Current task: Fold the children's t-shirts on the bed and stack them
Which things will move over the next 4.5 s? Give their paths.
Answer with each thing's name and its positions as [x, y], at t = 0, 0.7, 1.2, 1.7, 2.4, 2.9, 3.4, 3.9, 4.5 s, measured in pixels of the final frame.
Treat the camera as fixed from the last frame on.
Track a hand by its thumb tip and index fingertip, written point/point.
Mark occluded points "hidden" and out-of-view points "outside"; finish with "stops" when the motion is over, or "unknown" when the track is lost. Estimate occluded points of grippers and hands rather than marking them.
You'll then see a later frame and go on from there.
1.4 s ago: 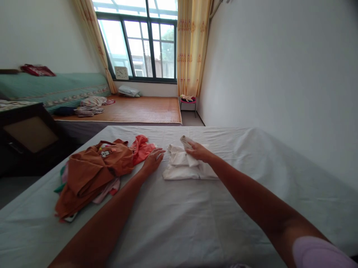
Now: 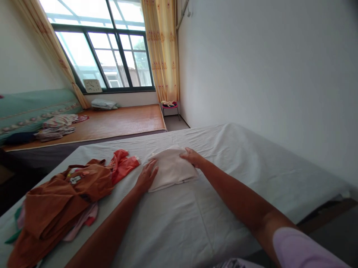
white t-shirt: [171, 169] [234, 150] stops
rust-orange cartoon t-shirt: [64, 201] [64, 201] [53, 204] [148, 172] [175, 164] [175, 165] [179, 164] [171, 126] [171, 99]
left hand: [157, 168]/[158, 161] [153, 172]/[157, 168] [86, 181]/[89, 180] [170, 174]/[173, 173] [171, 177]/[179, 166] [176, 177]/[177, 167] [169, 158]/[166, 158] [67, 99]/[53, 95] [114, 90]/[107, 89]
right hand: [180, 154]/[181, 150] [236, 148]/[239, 139] [179, 168]/[172, 164] [179, 160]/[173, 159] [189, 164]/[193, 166] [181, 164]/[180, 165] [177, 178]/[175, 153] [234, 92]/[244, 71] [218, 80]/[216, 81]

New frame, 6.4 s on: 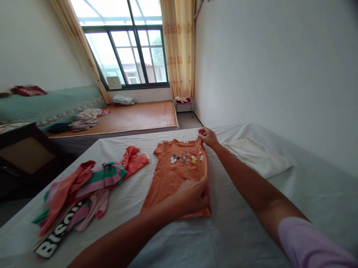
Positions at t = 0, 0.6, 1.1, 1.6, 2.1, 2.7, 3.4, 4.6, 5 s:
rust-orange cartoon t-shirt: [180, 173] [178, 180] [177, 180] [181, 182] [189, 174] [188, 179] [188, 178] [190, 162] [218, 131]
left hand: [205, 199]/[208, 194] [161, 170]/[162, 168] [163, 148]/[163, 143] [164, 182]/[161, 176] [186, 202]/[194, 183] [169, 201]/[182, 202] [179, 203]/[187, 205] [183, 171]/[186, 164] [180, 167]/[181, 162]
right hand: [199, 136]/[198, 133] [184, 155]/[184, 149] [190, 144]/[188, 143] [172, 146]/[172, 147] unknown

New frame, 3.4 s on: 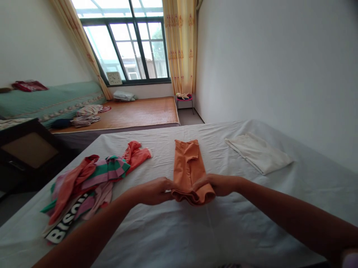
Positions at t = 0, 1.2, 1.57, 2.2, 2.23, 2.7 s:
rust-orange cartoon t-shirt: [190, 171] [191, 157] [219, 126] [261, 150] stops
left hand: [181, 195]/[188, 197] [184, 165]/[187, 159] [181, 162]/[182, 157] [163, 162]/[165, 160] [158, 161]/[159, 159] [106, 168]/[111, 157]
right hand: [202, 197]/[191, 193] [187, 150]/[190, 148] [226, 123]/[225, 122] unknown

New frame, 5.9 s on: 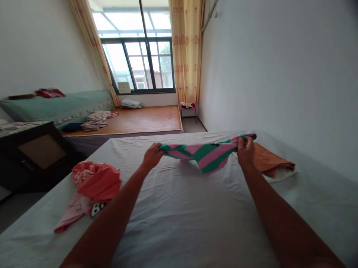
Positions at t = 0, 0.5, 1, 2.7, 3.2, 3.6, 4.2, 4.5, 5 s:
pink and green striped t-shirt: [204, 153] [194, 176] [194, 148] [190, 166] [191, 167] [191, 175] stops
left hand: [165, 154]/[167, 154] [155, 204]/[165, 188] unknown
right hand: [237, 139]/[237, 139] [211, 173]/[209, 162] [250, 117]/[241, 117] [228, 163]/[225, 161] [230, 172]/[225, 171] [228, 158]/[228, 158] [222, 148]/[224, 148] [215, 155]/[215, 156] [220, 177]/[223, 176]

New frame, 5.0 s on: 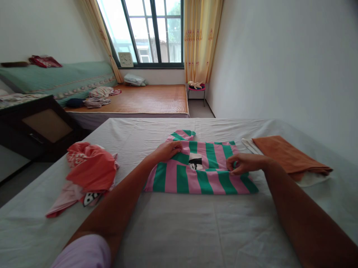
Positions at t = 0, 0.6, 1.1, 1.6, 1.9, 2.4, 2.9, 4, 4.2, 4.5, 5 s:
pink and green striped t-shirt: [197, 167] [199, 167] [197, 166] [196, 166] [196, 166] [196, 166] [196, 166] [193, 166] [190, 166] [183, 173] [196, 171]
left hand: [179, 151]/[182, 150] [187, 176]/[188, 159] [177, 168]/[174, 157] [173, 165]/[169, 154] [172, 166]/[169, 155] [172, 166]/[169, 155] [171, 166]/[168, 155] [171, 169]/[177, 162] [169, 167]/[175, 160] [159, 153]/[162, 146] [163, 162]/[167, 152]
right hand: [232, 176]/[235, 174] [235, 166]/[242, 165] [198, 168]/[197, 156] [224, 155]/[225, 146] [198, 166]/[196, 156] [202, 167]/[199, 155] [201, 160]/[199, 151] [186, 133]/[189, 134] [184, 127]/[184, 127] [183, 158]/[176, 151] [226, 148]/[227, 143]

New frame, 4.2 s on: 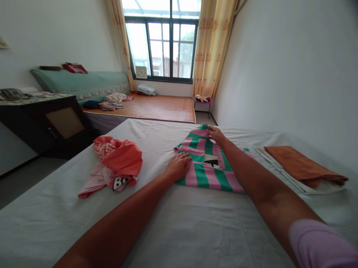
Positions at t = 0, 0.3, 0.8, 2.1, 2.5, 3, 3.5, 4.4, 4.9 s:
pink and green striped t-shirt: [210, 162] [208, 165] [214, 169] [214, 170] [219, 170] [221, 172] [225, 172] [229, 175] [222, 174]
left hand: [189, 163]/[193, 158] [181, 149]/[182, 144] [185, 157]/[187, 149] [176, 144]/[178, 140] [174, 147]/[178, 145] [192, 178]/[197, 173] [195, 178]/[197, 179] [191, 177]/[195, 169] [191, 160]/[189, 153]
right hand: [203, 129]/[202, 129] [208, 151]/[199, 146] [240, 152]/[241, 147] [261, 166]/[260, 168] [266, 171]/[259, 170] [257, 172]/[249, 167] [256, 170]/[253, 170] [213, 178]/[208, 172] [214, 168]/[212, 157]

